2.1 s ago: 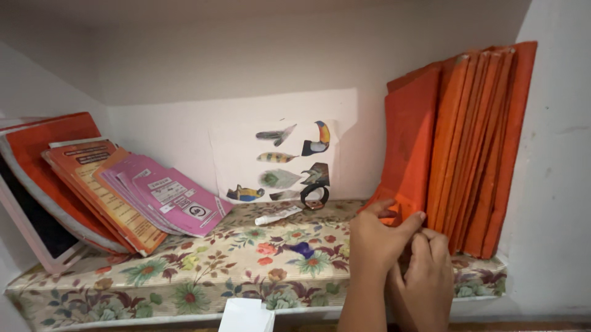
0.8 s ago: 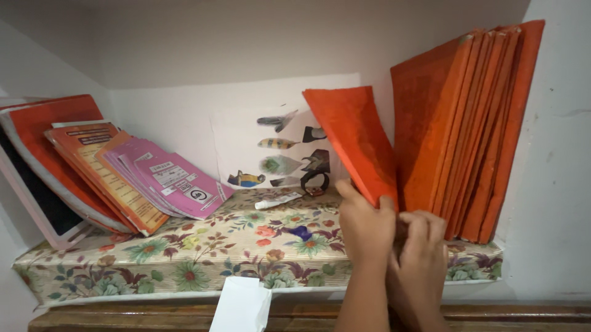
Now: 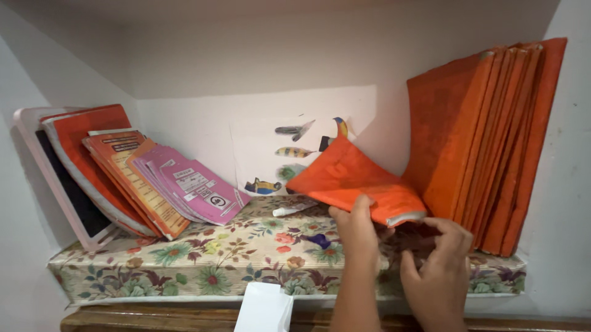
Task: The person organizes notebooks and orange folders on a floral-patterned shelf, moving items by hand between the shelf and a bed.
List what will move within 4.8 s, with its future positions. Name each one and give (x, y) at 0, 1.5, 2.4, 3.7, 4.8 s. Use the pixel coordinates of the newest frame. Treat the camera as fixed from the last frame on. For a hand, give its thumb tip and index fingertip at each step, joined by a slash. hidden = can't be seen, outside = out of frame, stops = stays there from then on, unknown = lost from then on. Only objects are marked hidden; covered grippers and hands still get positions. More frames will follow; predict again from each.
orange notebook with motorcycle cover: (356, 183) (341, 231) (348, 227) (341, 241) (193, 296)
left hand: (367, 198)/(354, 198) (320, 229)/(304, 233) (304, 215)/(307, 209) (317, 256)/(298, 230) (149, 328)/(134, 294)
right hand: (407, 251)/(432, 220) (414, 233)/(407, 230) (403, 244)/(407, 219) (378, 257)/(393, 244) (257, 297)/(265, 276)

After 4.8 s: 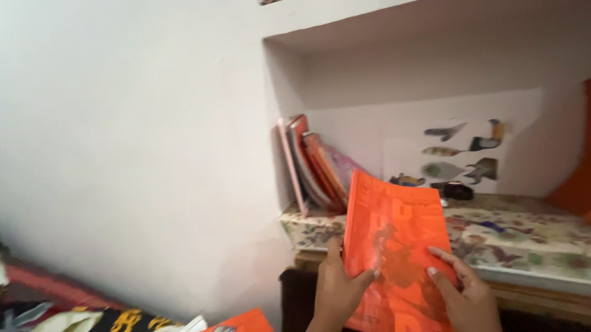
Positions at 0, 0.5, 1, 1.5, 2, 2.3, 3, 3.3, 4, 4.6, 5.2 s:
orange notebook with motorcycle cover: (397, 254) (285, 300) outside outside outside outside outside outside hidden hidden hidden
left hand: (375, 270)/(352, 248) outside/(249, 317) outside outside outside outside (409, 274)/(400, 266) (478, 256)/(467, 250) (570, 215)/(558, 209) outside outside
right hand: (433, 266)/(432, 251) (325, 317)/(323, 295) outside/(278, 322) outside outside outside (425, 295)/(411, 267) (487, 271)/(474, 248) (569, 232)/(562, 211) outside outside

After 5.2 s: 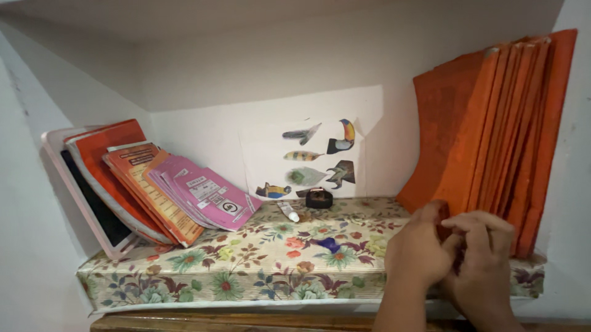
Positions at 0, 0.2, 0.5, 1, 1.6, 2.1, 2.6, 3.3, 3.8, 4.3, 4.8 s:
orange notebook with photo collage cover: (448, 143) (448, 143) (447, 146) (409, 165) (413, 176) (384, 184) (359, 201) (389, 175) (400, 163) (399, 163) (412, 168)
left hand: (460, 234)/(442, 206) (460, 233)/(439, 207) (453, 231)/(439, 207) (428, 234)/(406, 202) (430, 206)/(431, 210) (388, 193)/(417, 196) (346, 188)/(351, 188) (328, 189)/(336, 198) (343, 179)/(339, 185) (356, 178)/(337, 179) (379, 188)/(349, 182)
right hand: (442, 247)/(451, 222) (443, 249)/(451, 225) (444, 248)/(451, 224) (443, 249)/(447, 218) (433, 249)/(447, 203) (444, 234)/(440, 202) (452, 230)/(450, 205) (482, 225)/(486, 209) (488, 218)/(495, 209) (480, 218)/(492, 208) (481, 227)/(498, 202)

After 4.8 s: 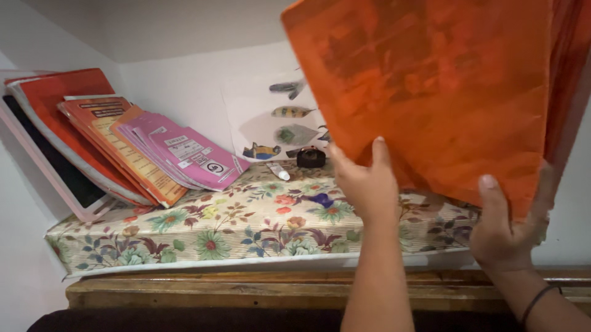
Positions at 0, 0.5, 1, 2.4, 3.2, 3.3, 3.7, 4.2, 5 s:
orange notebook with photo collage cover: (429, 92) (432, 93) (452, 101) (328, 174) (108, 312) (91, 324) outside outside outside
left hand: (378, 139)/(343, 135) (384, 162)/(349, 150) (389, 160)/(366, 141) (247, 261)/(246, 244) outside outside outside outside outside
right hand: (493, 179)/(516, 151) (479, 177)/(501, 155) (465, 183)/(502, 154) (385, 289)/(387, 265) outside outside outside outside outside

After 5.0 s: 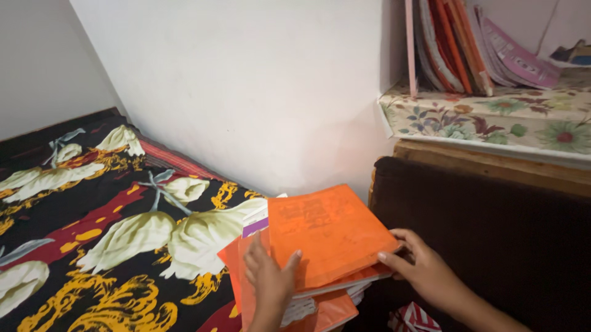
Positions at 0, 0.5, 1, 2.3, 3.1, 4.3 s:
left hand: (297, 254)/(255, 233) (388, 269)/(386, 257) outside outside outside outside
right hand: (382, 254)/(384, 237) (404, 274)/(398, 253) (577, 261)/(557, 250) outside outside outside

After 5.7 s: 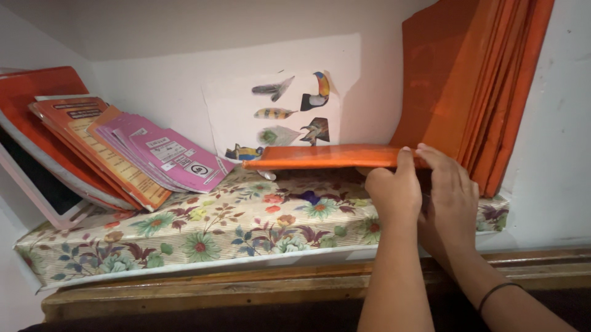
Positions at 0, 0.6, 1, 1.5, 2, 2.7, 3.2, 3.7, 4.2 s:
orange notebook with torn yellow patch: (337, 157) (333, 161) (296, 173) (288, 183) (289, 179) (307, 182) (292, 188) (310, 188) (311, 190)
left hand: (405, 148)/(408, 173) (396, 156)/(397, 164) (346, 172)/(331, 181) (309, 194)/(303, 181) (316, 193)/(309, 179) (310, 193)/(311, 191) (311, 195)/(315, 195) stops
right hand: (400, 193)/(421, 152) (416, 184)/(425, 149) (418, 194)/(419, 160) (401, 200)/(401, 180) (357, 186)/(368, 174) (377, 165)/(391, 160) (380, 154)/(389, 153) (369, 165)/(389, 166) (369, 170)/(390, 177)

